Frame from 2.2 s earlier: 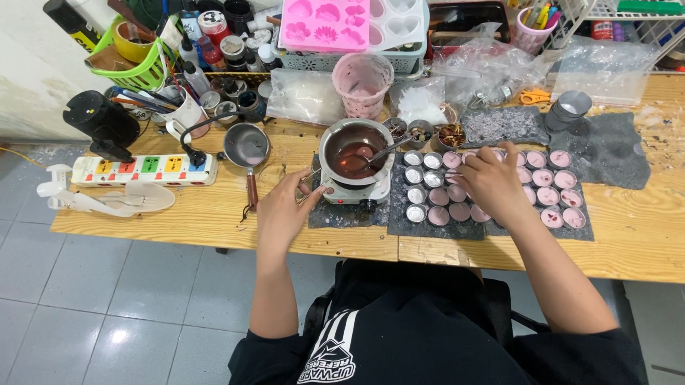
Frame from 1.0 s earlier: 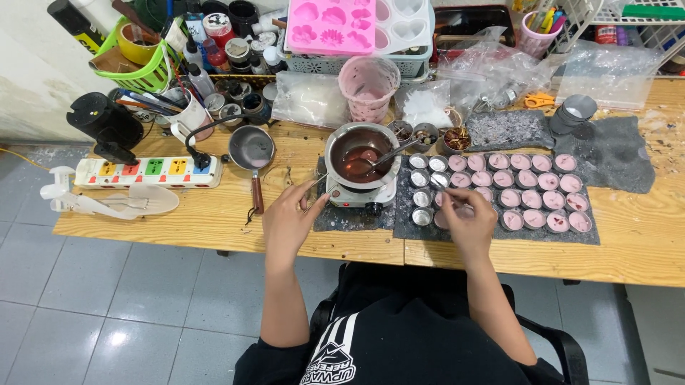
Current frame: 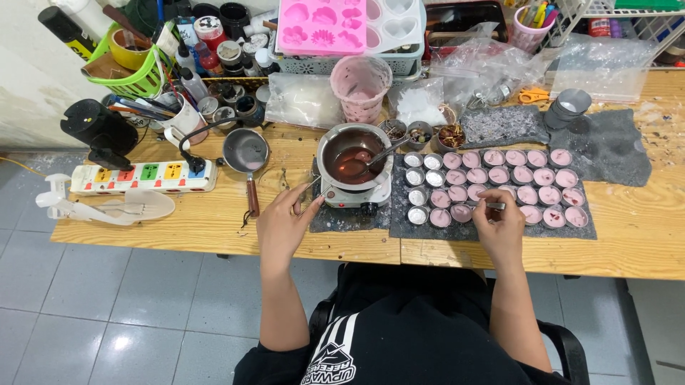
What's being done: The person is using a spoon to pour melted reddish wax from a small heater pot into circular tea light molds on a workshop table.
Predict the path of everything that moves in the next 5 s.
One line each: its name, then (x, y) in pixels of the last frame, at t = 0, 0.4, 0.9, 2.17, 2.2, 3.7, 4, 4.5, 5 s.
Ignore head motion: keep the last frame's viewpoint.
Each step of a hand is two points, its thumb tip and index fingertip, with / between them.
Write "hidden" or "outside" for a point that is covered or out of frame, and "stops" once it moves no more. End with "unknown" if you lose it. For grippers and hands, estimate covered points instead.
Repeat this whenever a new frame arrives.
metal tweezers: (481, 204) (495, 200) (478, 198) (484, 185) (481, 183) (412, 185) (432, 188) (422, 206) (411, 207)
round metal tea light cup: (440, 198) (440, 198) (439, 197) (435, 177) (426, 174) (344, 175) stops
right hand: (479, 201)/(483, 197) (494, 197)/(496, 192) (481, 195)/(480, 190) (476, 180)/(479, 177) (474, 176)/(477, 174) (424, 197)/(421, 189) (442, 194)/(441, 187) (415, 202)/(424, 204) (394, 135)/(385, 138)

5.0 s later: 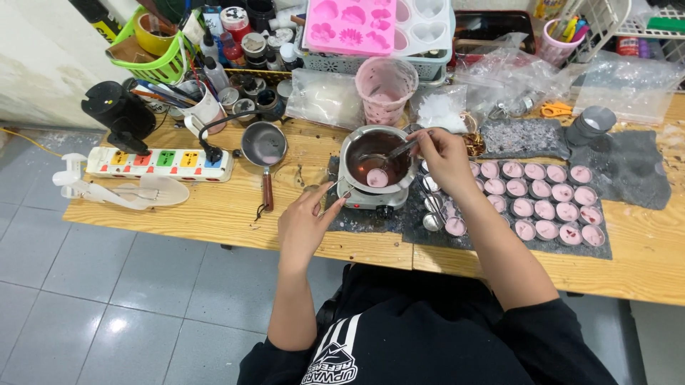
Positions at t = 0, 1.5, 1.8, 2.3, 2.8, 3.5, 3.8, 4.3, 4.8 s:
metal spoon: (401, 150) (395, 148) (391, 153) (388, 155) (387, 158) (400, 164) (404, 144) (392, 152) (393, 146)
right hand: (419, 135)/(409, 138) (413, 159)/(405, 150) (408, 166)/(399, 157) (406, 169)/(396, 160) (406, 168)/(396, 159) (417, 168)/(409, 159) (421, 153)/(417, 146) (402, 165)/(398, 158) (409, 160)/(401, 153)

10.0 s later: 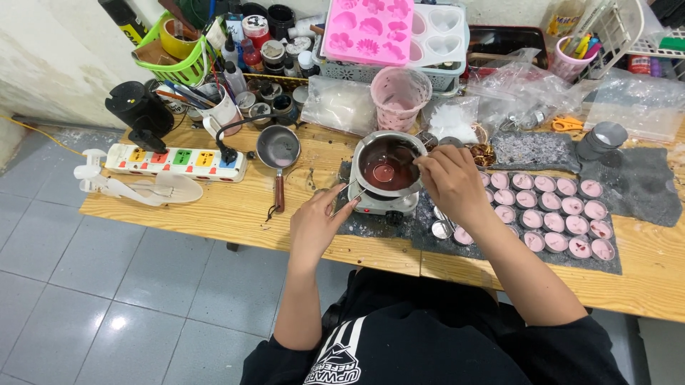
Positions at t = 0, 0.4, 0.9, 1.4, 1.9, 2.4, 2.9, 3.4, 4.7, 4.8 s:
metal tweezers: (445, 219) (445, 219) (445, 219) (445, 219) (444, 204) (424, 144) (400, 151) (464, 135) (544, 133) (504, 141)
metal spoon: (410, 154) (412, 158) (410, 157) (418, 175) (422, 181) stops
right hand: (420, 167)/(419, 160) (424, 170)/(422, 161) (418, 168)/(418, 161) (426, 179)/(430, 168) (438, 212)/(452, 211) (440, 144)/(444, 133) (408, 149)/(409, 144) (476, 139)/(479, 136) (554, 142)/(555, 143) (511, 147)/(514, 140)

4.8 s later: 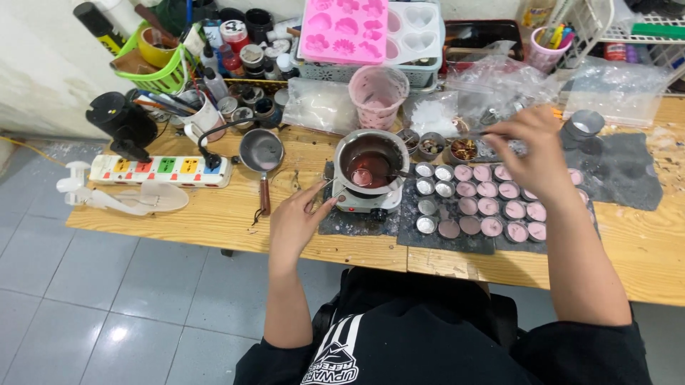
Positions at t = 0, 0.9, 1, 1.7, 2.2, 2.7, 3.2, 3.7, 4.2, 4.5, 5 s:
metal tweezers: (478, 134) (382, 161) (382, 160) (395, 150) (390, 160) (382, 151) (422, 159) (429, 162) (439, 162) (486, 176) (468, 199)
round metal tea light cup: (362, 178) (362, 178) (358, 178) (368, 162) (361, 163) (361, 163) (389, 166) (396, 167) (404, 161) (445, 188) (448, 208)
right hand: (486, 139)/(489, 132) (391, 162)/(390, 157) (393, 163)/(391, 157) (405, 152)/(406, 147) (404, 162)/(402, 157) (389, 152)/(391, 147) (434, 163)/(435, 159) (441, 167)/(444, 164) (451, 166)/(453, 164) (494, 180)/(499, 178) (481, 205)/(480, 198)

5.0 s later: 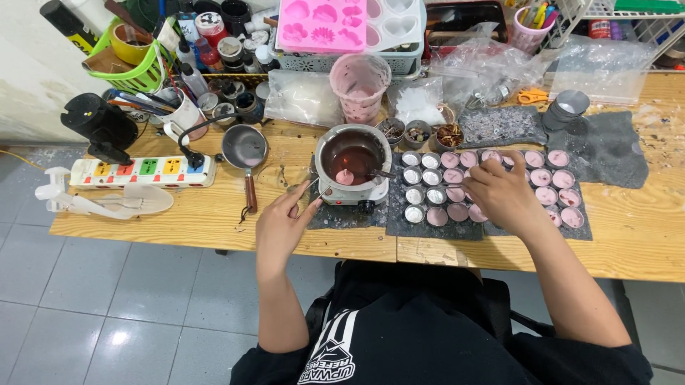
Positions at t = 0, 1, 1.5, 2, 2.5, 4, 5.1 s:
metal tweezers: (455, 186) (482, 175) (464, 193) (467, 195) (487, 166) (412, 183) (402, 200)
metal spoon: (389, 175) (389, 175) (389, 175) (389, 175) (389, 175) (389, 175) (367, 157)
pink tea light in metal cup: (437, 216) (437, 216) (437, 216) (435, 218) (433, 182) (350, 156) (350, 156)
left hand: (320, 204)/(308, 183) (321, 205)/(308, 183) (321, 204)/(309, 183) (321, 203)/(309, 182) (321, 204)/(309, 182) (321, 204)/(309, 183) (295, 194)/(296, 184)
right hand: (468, 191)/(466, 184) (476, 173)/(483, 175) (461, 193)/(464, 184) (463, 194)/(467, 186) (488, 160)/(495, 156) (410, 185)/(421, 185) (391, 171)/(383, 166)

